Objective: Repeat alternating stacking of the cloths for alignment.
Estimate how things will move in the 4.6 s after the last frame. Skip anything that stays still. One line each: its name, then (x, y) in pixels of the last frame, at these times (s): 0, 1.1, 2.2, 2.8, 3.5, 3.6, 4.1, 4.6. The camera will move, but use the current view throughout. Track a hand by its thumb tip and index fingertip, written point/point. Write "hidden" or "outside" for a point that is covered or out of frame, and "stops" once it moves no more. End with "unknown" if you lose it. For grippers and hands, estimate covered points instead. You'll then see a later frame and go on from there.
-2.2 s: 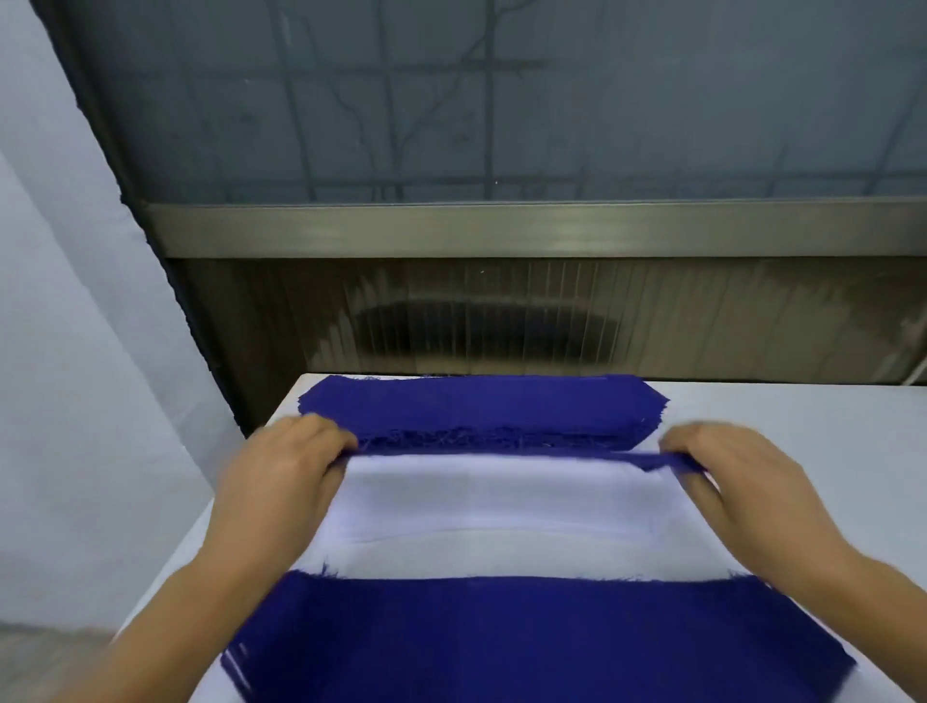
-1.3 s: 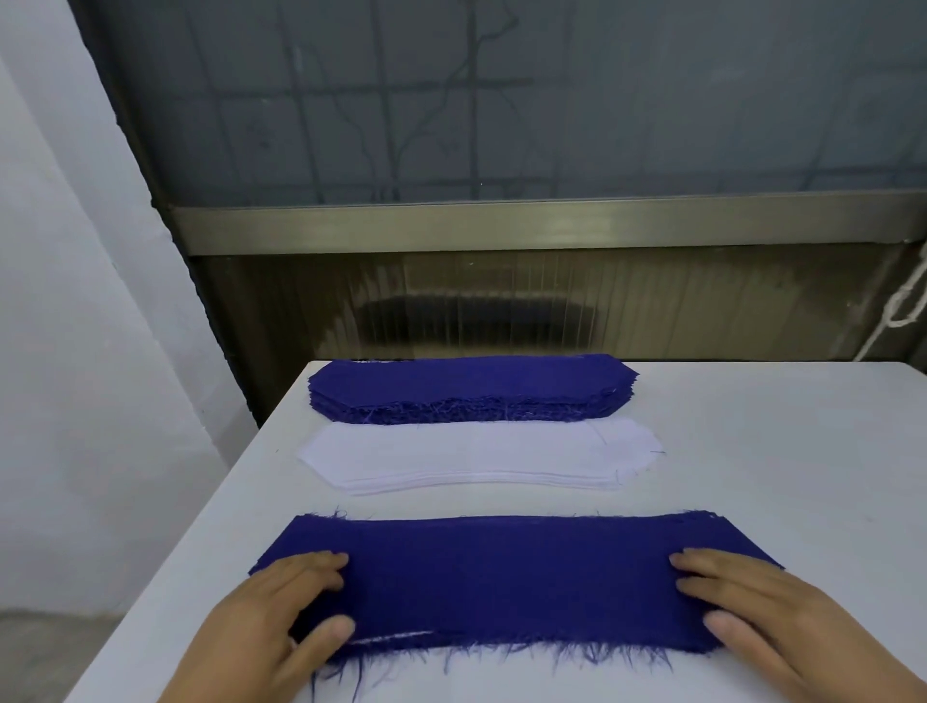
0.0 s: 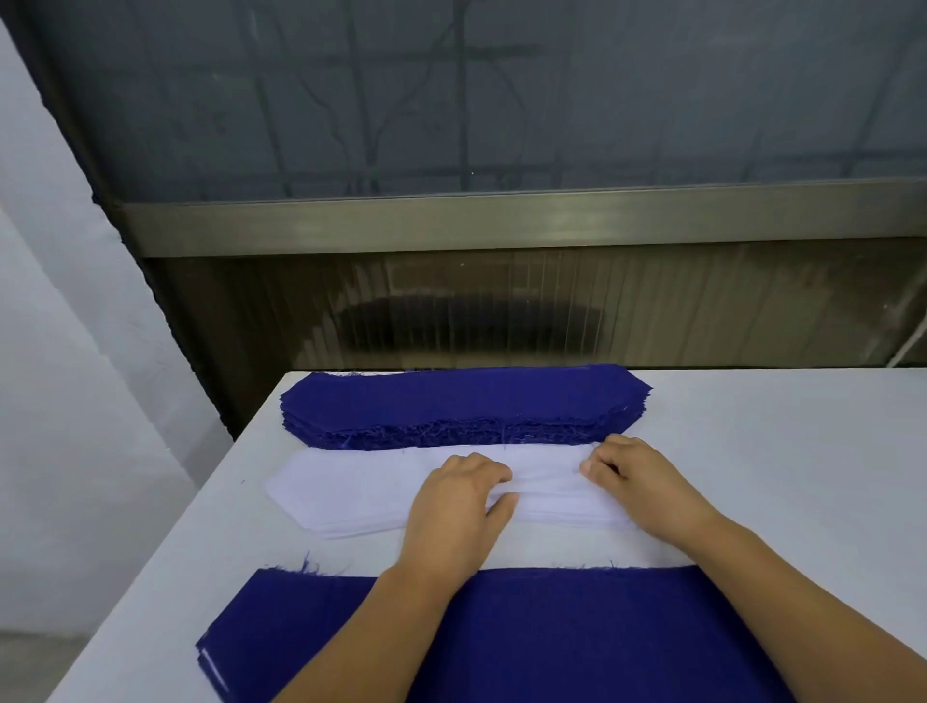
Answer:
white cloth piece: (485, 483) (484, 480) (508, 651) (501, 645) (506, 642) stops
left hand: (515, 486)/(515, 468) (451, 475)/(466, 453) (243, 683)/(296, 649) (216, 633)/(265, 611) (408, 677)/(405, 574) (426, 621)/(419, 576) (515, 497)/(506, 470) (471, 464)/(482, 460)
right hand: (585, 461)/(605, 488) (594, 471)/(586, 480) (748, 673)/(706, 671) (730, 697)/(698, 686) (690, 657)/(679, 627) (645, 559)/(641, 558) (584, 465)/(590, 489) (544, 496)/(552, 472)

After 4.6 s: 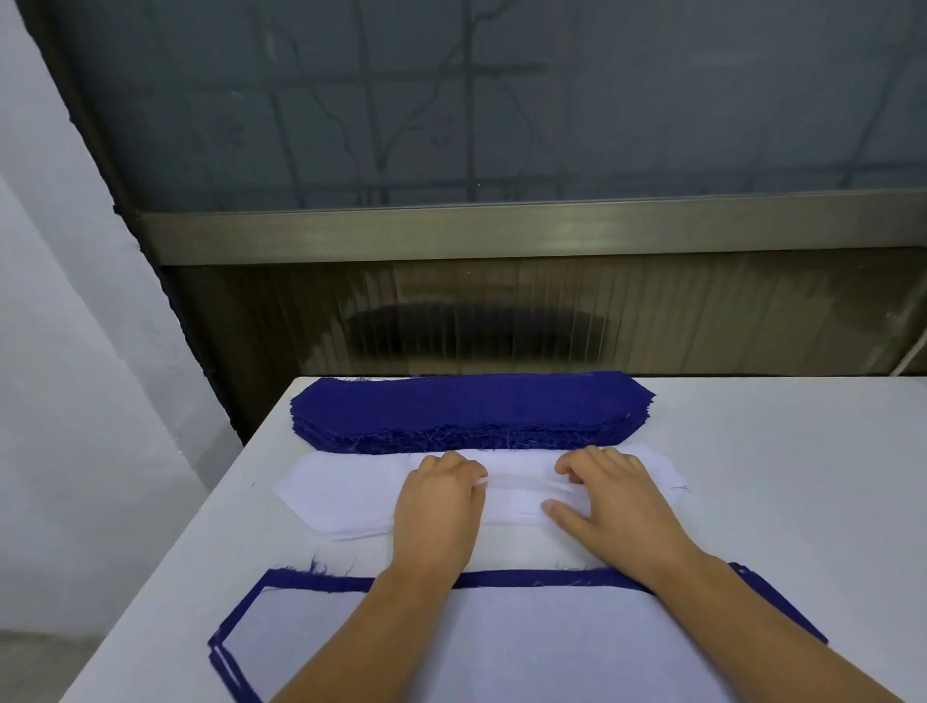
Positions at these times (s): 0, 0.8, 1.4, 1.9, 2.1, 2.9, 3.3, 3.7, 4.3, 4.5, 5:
white cloth piece: (492, 480) (495, 587) (509, 640) (518, 632) (515, 636) (518, 623) stops
left hand: (476, 468)/(487, 464) (287, 601)/(317, 578) (291, 692)/(320, 663) (415, 667)/(418, 628) (374, 664)/(378, 636) (478, 420)/(482, 393) (503, 406)/(493, 390) (487, 390)/(490, 398) (487, 405)/(480, 400) (479, 396)/(484, 394) (422, 393)/(439, 384)
right hand: (548, 500)/(556, 477) (682, 603)/(658, 607) outside/(678, 693) (682, 680)/(671, 647) (699, 692)/(680, 642) (574, 404)/(568, 397) (563, 398)/(566, 406) (565, 385)/(573, 410) (547, 393)/(542, 396) (548, 405)/(548, 403) (571, 394)/(559, 394)

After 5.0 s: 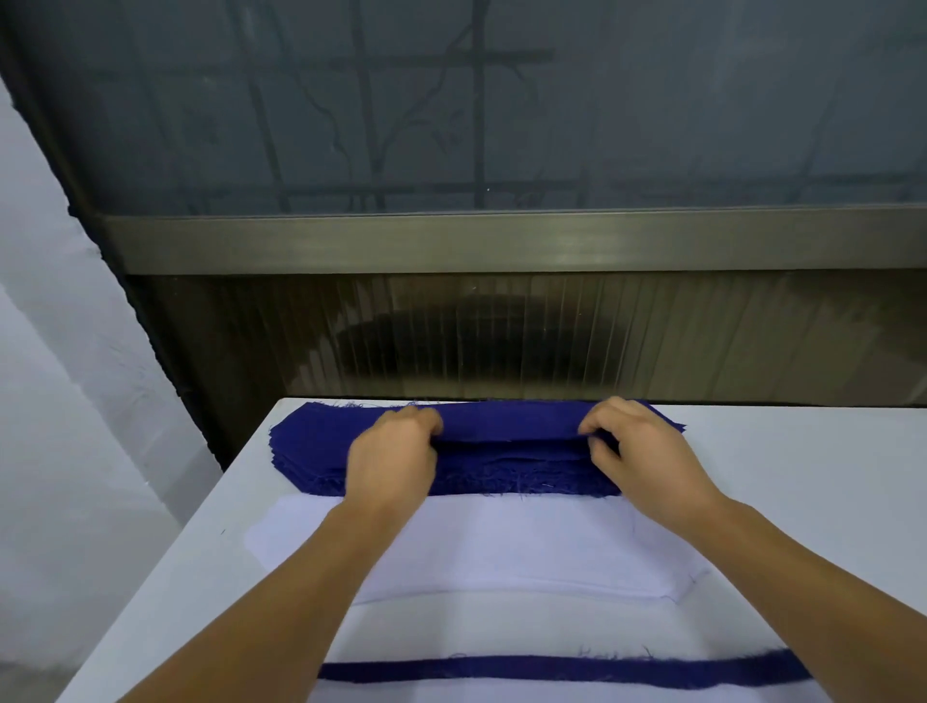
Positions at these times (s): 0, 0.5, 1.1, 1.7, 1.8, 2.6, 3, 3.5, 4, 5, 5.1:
blue cloth piece: (485, 422) (490, 422) (523, 679) (526, 667) (526, 669) (533, 697) stops
blue cloth piece: hidden hidden (477, 449) (477, 449) (477, 449) (477, 449) (474, 435) (478, 431) (479, 428) outside outside
left hand: (420, 427)/(440, 416) (315, 459)/(330, 432) outside outside outside (428, 563)/(435, 535) (531, 454)/(534, 415) (539, 433)/(538, 430) (518, 418)/(518, 430) (246, 691)/(281, 665) outside
right hand: (592, 432)/(578, 432) (684, 466)/(665, 428) outside outside outside (642, 493)/(625, 477) (588, 451)/(587, 455) (590, 422)/(597, 451) (564, 428)/(572, 430) outside/(748, 682) outside

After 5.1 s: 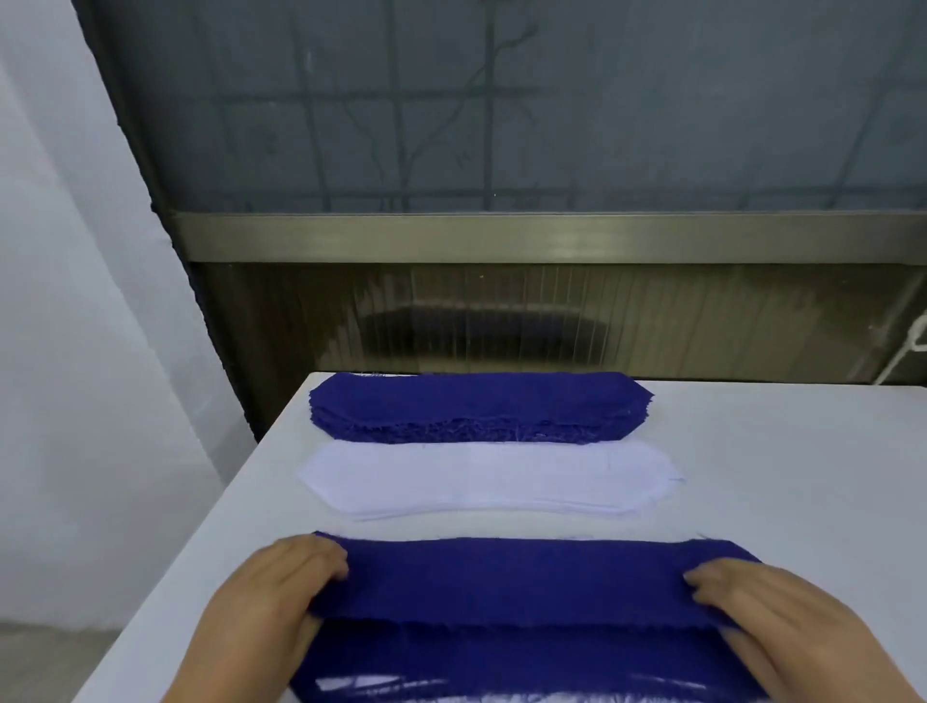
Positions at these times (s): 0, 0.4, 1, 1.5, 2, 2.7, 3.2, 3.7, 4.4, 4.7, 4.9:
blue cloth piece: (519, 583) (524, 611) (529, 619) (528, 557) stops
white cloth piece: (492, 474) (492, 474) (492, 474) (495, 476) (502, 477) (490, 462) (512, 592) (519, 610) (524, 628) stops
left hand: (304, 602)/(339, 586) (276, 683)/(328, 642) (368, 578)/(359, 591) (523, 481)/(525, 468) (499, 469)/(509, 468) (367, 453)/(376, 447) (308, 621)/(343, 602) (306, 652)/(338, 629) (502, 461)/(508, 450) (526, 478)/(518, 465) (521, 476)/(514, 455)
right hand: (723, 581)/(697, 588) (746, 624)/(706, 639) (733, 616)/(748, 617) (592, 481)/(595, 485) (604, 456)/(603, 478) (602, 470)/(588, 464) (705, 603)/(677, 610) (702, 662)/(676, 651) (587, 475)/(584, 468) (582, 467)/(588, 481) (587, 454)/(599, 482)

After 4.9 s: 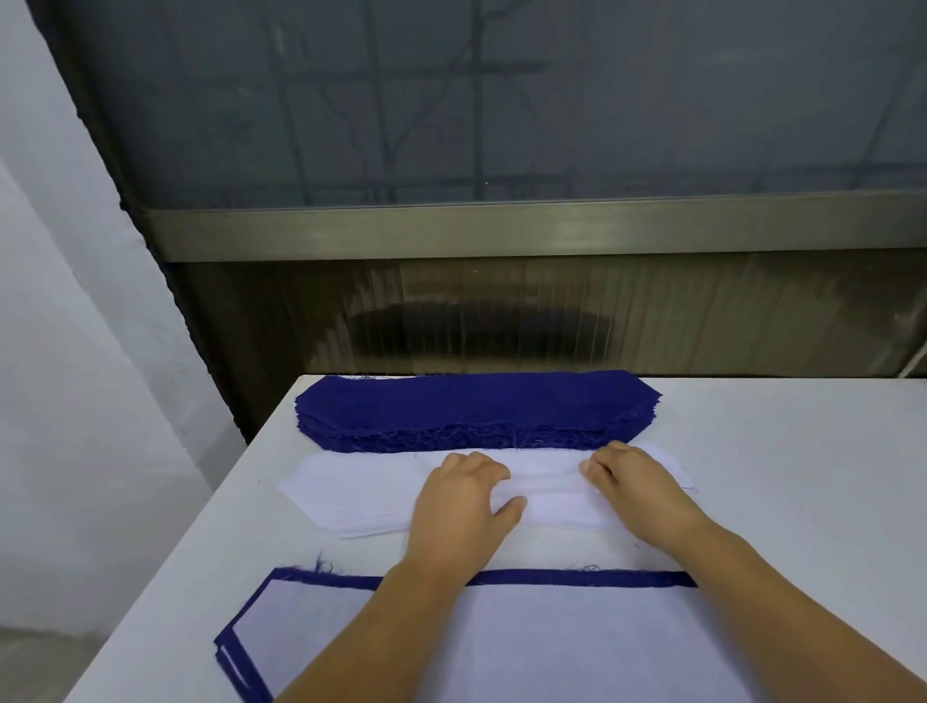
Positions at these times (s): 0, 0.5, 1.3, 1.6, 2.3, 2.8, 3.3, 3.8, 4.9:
white cloth piece: (492, 486) (496, 479) (515, 598) (519, 619) (526, 625) (533, 643) (519, 642) stops
blue cloth piece: (478, 400) (478, 400) (478, 400) (478, 400) (478, 400) (478, 400) (479, 401) (482, 399) (518, 564)
left hand: (518, 487)/(511, 463) (478, 466)/(489, 460) (292, 617)/(328, 592) (291, 660)/(323, 636) (492, 589)/(461, 624) (513, 586)/(477, 605) (505, 404)/(509, 388) (516, 403)/(512, 395) (344, 552)/(358, 557)
right hand: (590, 462)/(603, 492) (552, 488)/(562, 468) (741, 617)/(708, 613) (751, 664)/(714, 654) (727, 662)/(715, 670) (657, 483)/(649, 491) (567, 410)/(569, 408) (568, 380)/(577, 406) (708, 548)/(691, 566)

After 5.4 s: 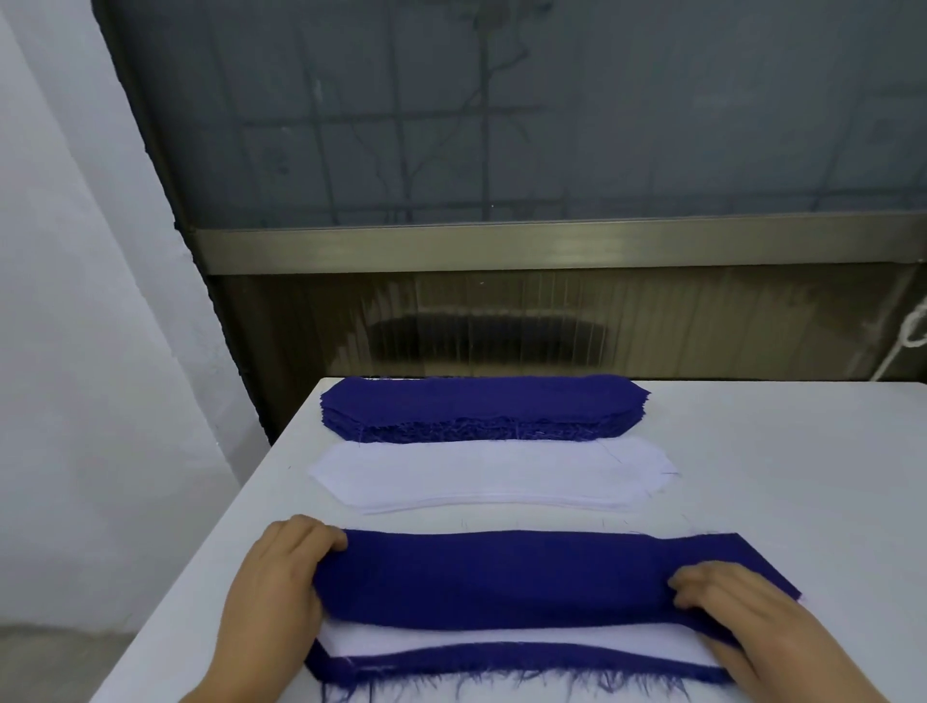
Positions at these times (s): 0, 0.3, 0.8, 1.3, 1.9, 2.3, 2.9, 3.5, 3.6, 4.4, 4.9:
blue cloth piece: (529, 578) (523, 592) (522, 612) (536, 636) (536, 636) (536, 636) (536, 636) (536, 636) (536, 636) (536, 636) hidden
blue cloth piece: (485, 399) (485, 399) (485, 399) (485, 399) (486, 397) (485, 395) (491, 386) (521, 537) (519, 551) (515, 585) (528, 601)
left hand: (282, 604)/(336, 557) (278, 594)/(322, 584) (285, 569)/(334, 544) (440, 501)/(444, 510) (496, 405)/(493, 390) (495, 403)/(492, 394) (422, 389)/(431, 389) (362, 574)/(379, 546) (343, 597)/(371, 555) (322, 669)/(352, 621) (357, 641)/(352, 633)
right hand: (706, 678)/(681, 636) (702, 599)/(679, 620) (689, 602)/(702, 624) (607, 449)/(601, 448) (566, 403)/(566, 403) (566, 380)/(582, 401) (575, 390)/(571, 393) (696, 583)/(671, 556) (690, 578)/(674, 567) (714, 595)/(704, 618) (733, 580)/(737, 594)

